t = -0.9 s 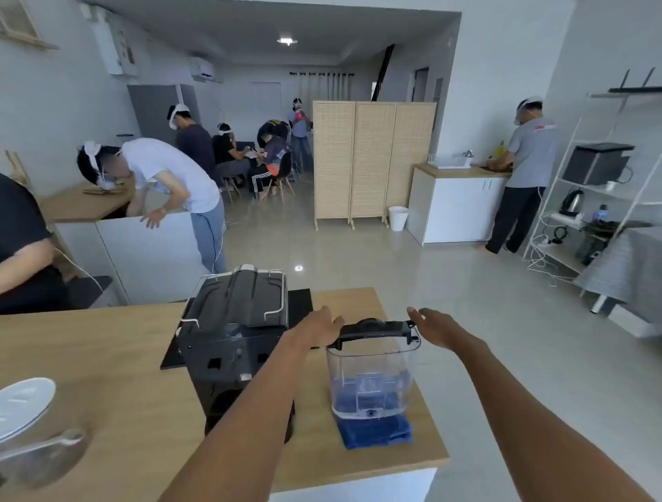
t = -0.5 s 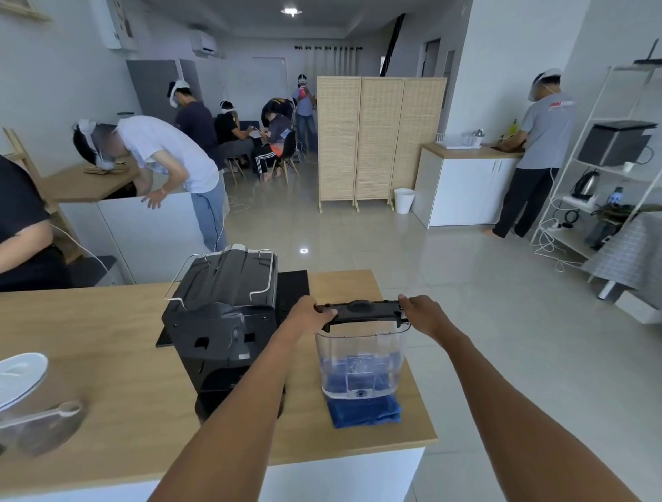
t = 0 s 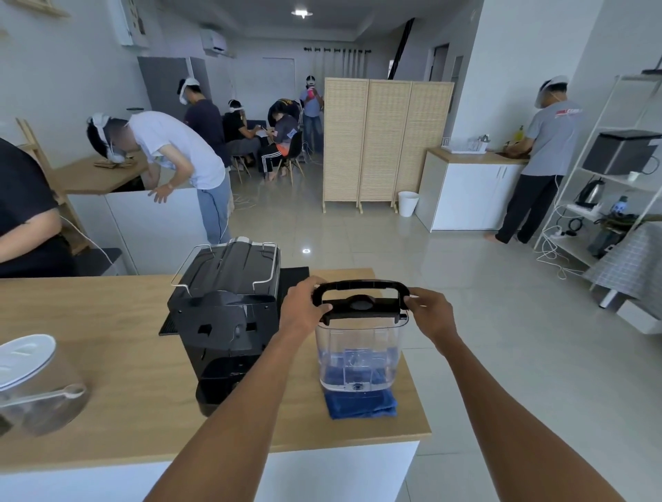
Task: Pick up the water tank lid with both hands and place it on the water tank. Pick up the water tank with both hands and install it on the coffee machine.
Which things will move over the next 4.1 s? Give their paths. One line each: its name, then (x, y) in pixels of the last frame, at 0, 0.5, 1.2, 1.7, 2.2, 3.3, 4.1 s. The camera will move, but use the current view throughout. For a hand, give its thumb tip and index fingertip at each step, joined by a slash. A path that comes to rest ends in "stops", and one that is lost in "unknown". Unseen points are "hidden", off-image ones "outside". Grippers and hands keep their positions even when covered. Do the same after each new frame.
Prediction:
black water tank lid: (360, 301) (362, 308) (361, 313) (361, 312) (354, 299) (221, 299) (216, 307)
clear plastic water tank: (359, 355) (359, 355) (360, 358) (361, 358) (352, 347) (237, 351) (229, 358)
left hand: (332, 310)/(327, 287) (342, 306)/(336, 297) (347, 339)/(334, 297) (344, 350)/(333, 297) (334, 341)/(322, 281) (196, 345)/(167, 291) (190, 339)/(163, 295)
right hand: (408, 300)/(400, 293) (400, 295)/(396, 296) (377, 342)/(392, 298) (380, 348)/(392, 300) (372, 340)/(387, 280) (244, 341)/(272, 277) (233, 342)/(269, 288)

